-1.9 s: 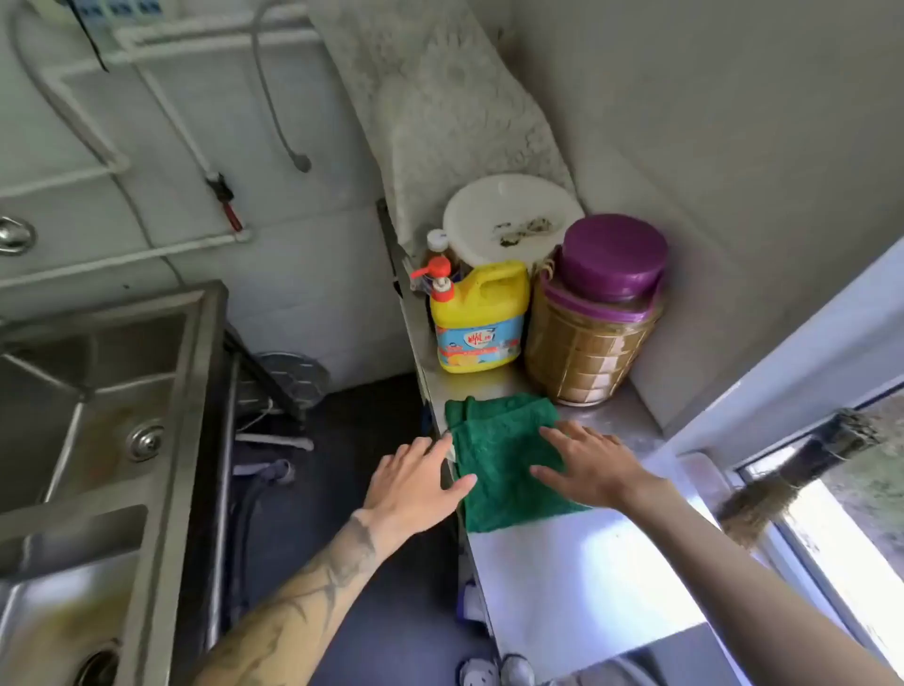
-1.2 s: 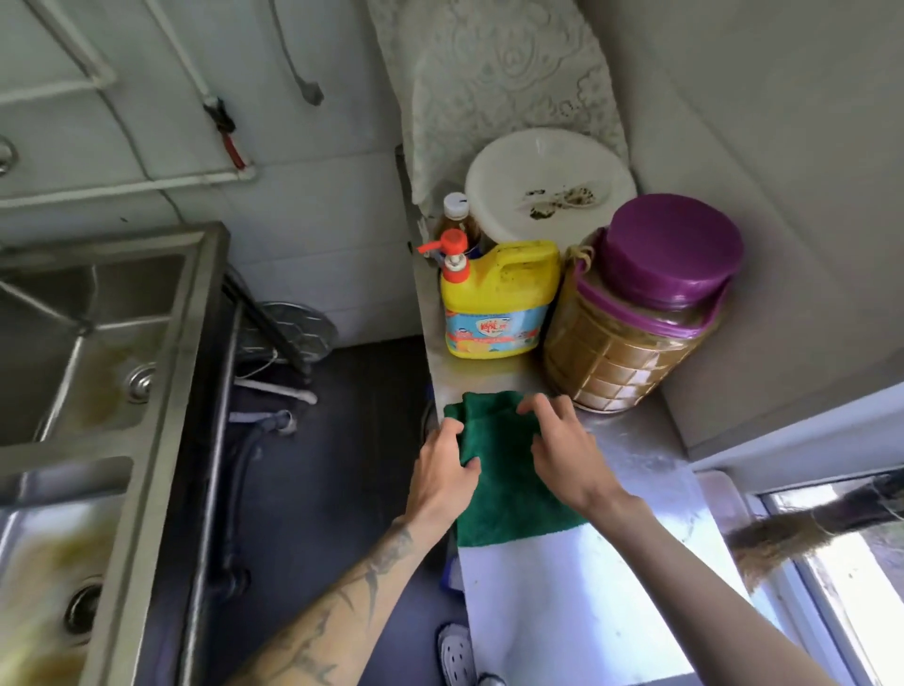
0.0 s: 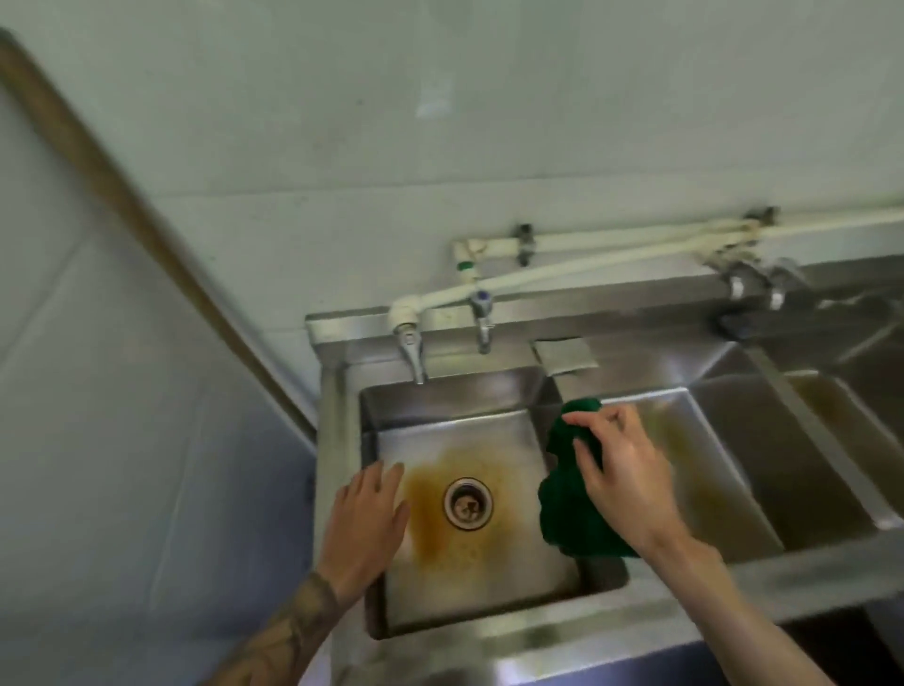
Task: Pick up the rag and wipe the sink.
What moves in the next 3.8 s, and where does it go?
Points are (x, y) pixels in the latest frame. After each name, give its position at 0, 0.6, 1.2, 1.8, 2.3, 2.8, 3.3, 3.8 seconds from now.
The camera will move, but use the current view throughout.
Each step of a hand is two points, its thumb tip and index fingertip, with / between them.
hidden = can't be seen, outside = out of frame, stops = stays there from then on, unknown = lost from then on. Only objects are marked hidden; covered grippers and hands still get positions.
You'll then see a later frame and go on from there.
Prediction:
green cloth rag: (579, 488) (405, 450) (418, 464) (427, 465) (433, 457) (422, 459) (418, 468) (417, 482)
left hand: (409, 497)/(401, 462) (375, 458)/(357, 437) (379, 462)/(358, 434) (377, 459)/(356, 430) stops
right hand: (580, 446)/(569, 418) (434, 440)/(429, 426) (393, 481)/(391, 454) (415, 473)/(410, 451) (419, 458)/(417, 436) (403, 459)/(402, 436) (400, 477)/(400, 451) (399, 495)/(399, 467)

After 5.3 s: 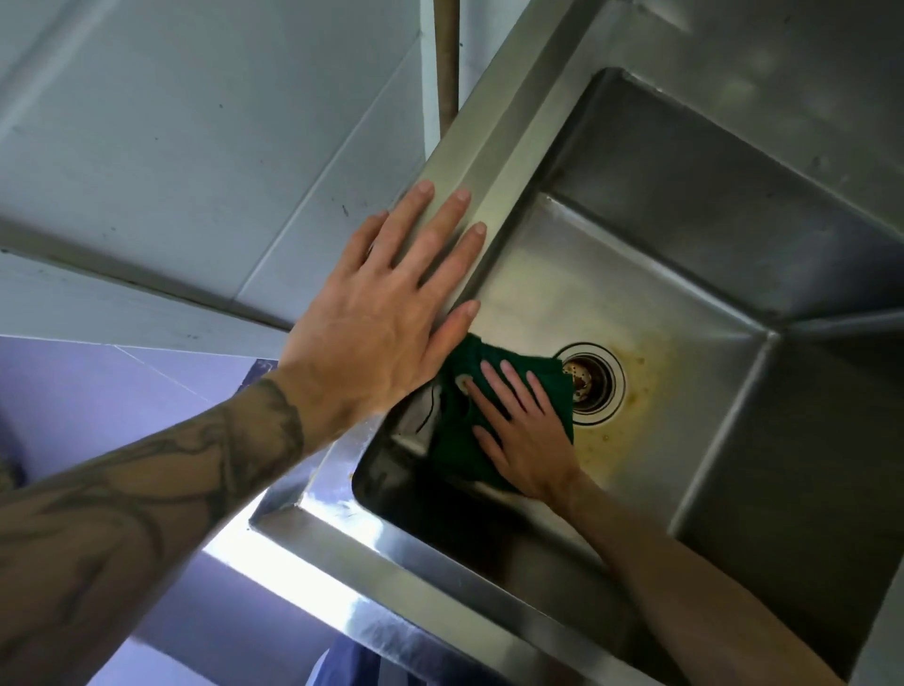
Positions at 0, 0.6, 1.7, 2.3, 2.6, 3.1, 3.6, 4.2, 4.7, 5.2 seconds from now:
green cloth rag: (503, 413) (500, 429) (514, 433) (602, 458) (615, 488) (641, 467) (661, 434) (665, 425) (682, 413) (683, 379)
left hand: (474, 300)/(474, 216) (473, 300)/(471, 215) (481, 316)/(472, 224) (485, 327)/(470, 225) (482, 327)/(469, 227) (478, 325)/(468, 228) stops
right hand: (479, 425)/(477, 378) (471, 451)/(464, 404) (491, 448)/(491, 401) (570, 457)/(595, 415) (587, 492)/(604, 446) (614, 470)/(639, 432) (640, 431)/(667, 401) (644, 421)/(676, 393) (661, 400)/(694, 376) (673, 367)/(706, 342)

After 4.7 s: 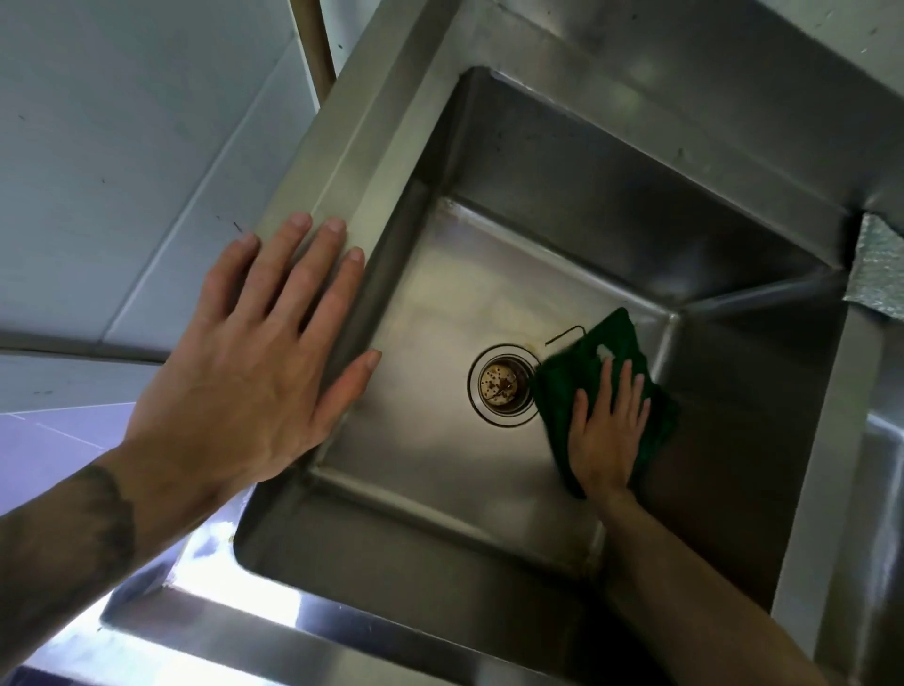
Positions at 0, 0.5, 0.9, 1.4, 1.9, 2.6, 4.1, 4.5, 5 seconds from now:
green cloth rag: (603, 400) (601, 367) (558, 339) (587, 344) (604, 341) (511, 298) (437, 192) (434, 201) (416, 221)
left hand: (364, 343)/(336, 239) (363, 344)/(338, 241) (362, 342)/(337, 239) (362, 345)/(342, 240) (359, 338)/(335, 237) (364, 343)/(342, 241) (345, 299)/(346, 245) stops
right hand: (582, 391)/(610, 363) (590, 356)/(618, 329) (547, 330)/(567, 299) (580, 327)/(601, 299) (592, 321)/(616, 305) (497, 281)/(524, 260) (424, 196)/(430, 185) (421, 209)/(431, 195) (408, 239)/(419, 214)

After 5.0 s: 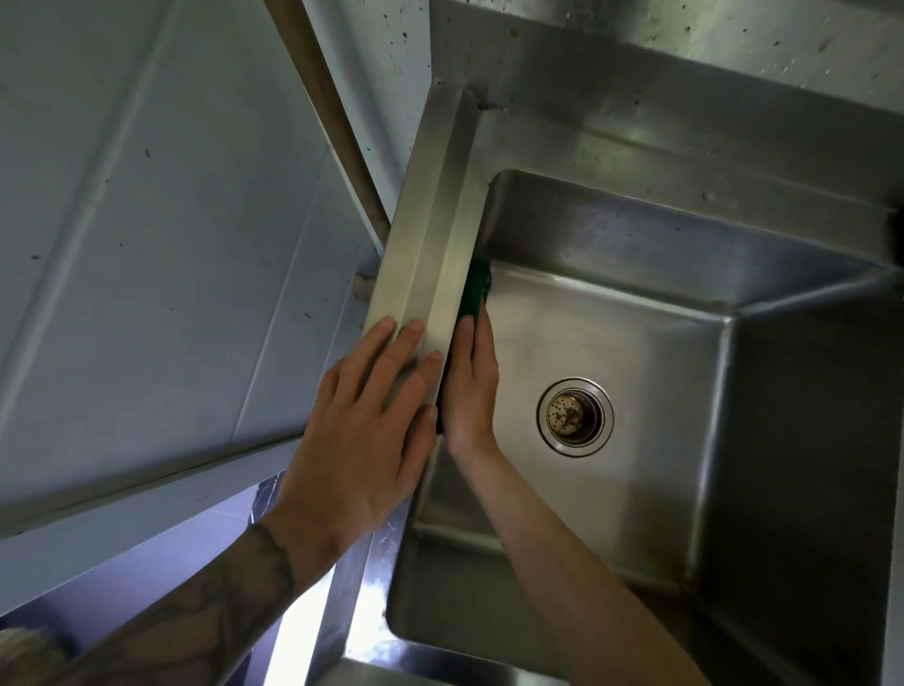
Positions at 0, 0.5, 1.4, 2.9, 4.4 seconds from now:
green cloth rag: (470, 304) (460, 351) (450, 386) (443, 421) (463, 594)
left hand: (430, 404)/(425, 353) (430, 403)/(421, 352) (433, 401)/(422, 351) (432, 405)/(424, 355) (415, 582)/(384, 518)
right hand: (467, 324)/(470, 295) (449, 370)/(453, 334) (438, 404)/(446, 365) (434, 431)/(427, 410) (448, 578)/(424, 567)

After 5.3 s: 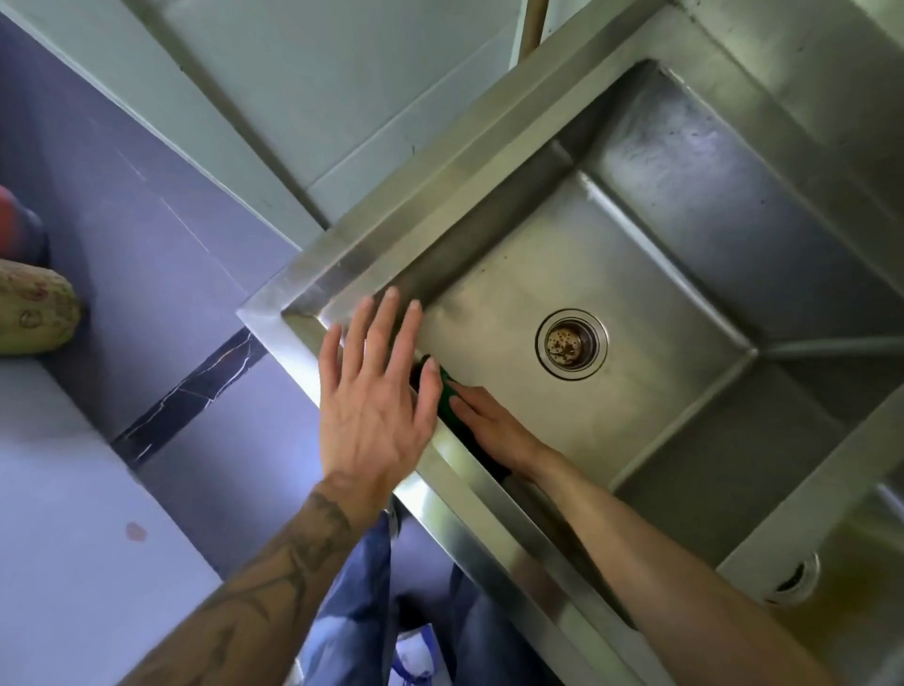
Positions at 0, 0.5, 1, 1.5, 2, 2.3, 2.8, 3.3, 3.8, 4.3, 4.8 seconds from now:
green cloth rag: (452, 406) (483, 444) (503, 468) (524, 493) (533, 504) (525, 489) (533, 499) (580, 525) (614, 541) (602, 534) (599, 526)
left hand: (425, 353)/(404, 298) (424, 372)/(404, 327) (427, 374)/(405, 329) (428, 372)/(406, 330) (426, 373)/(406, 331) (425, 373)/(407, 333) (426, 376)/(412, 341) (557, 499)/(594, 487) (614, 513)/(620, 516) (633, 506)/(586, 480) (639, 502)/(602, 491)
right hand: (456, 399)/(435, 384) (485, 438)/(469, 415) (516, 467)/(494, 445) (540, 489)/(516, 469) (542, 492)/(518, 477) (534, 483)/(517, 473) (549, 496)/(521, 475) (578, 531)/(598, 500) (721, 555)/(763, 526) (728, 559)/(764, 527) (742, 563)/(773, 528)

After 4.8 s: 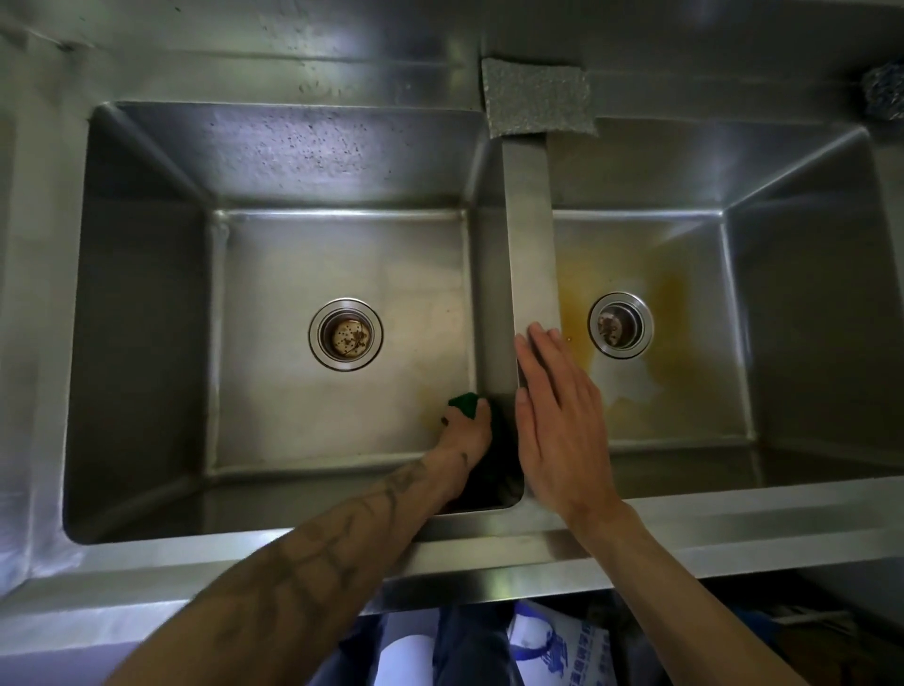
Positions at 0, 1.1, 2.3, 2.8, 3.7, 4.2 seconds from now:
green cloth rag: (480, 438) (452, 398) (486, 339) (486, 291) (480, 220) (463, 209)
left hand: (481, 396)/(466, 410) (453, 406)/(433, 391) (475, 308)/(479, 310) (485, 256)/(495, 253) (491, 211)/(490, 214) (477, 195)/(473, 208)
right hand: (524, 386)/(529, 338) (525, 385)/(528, 337) (532, 290)/(535, 243) (528, 288)/(533, 241) stops

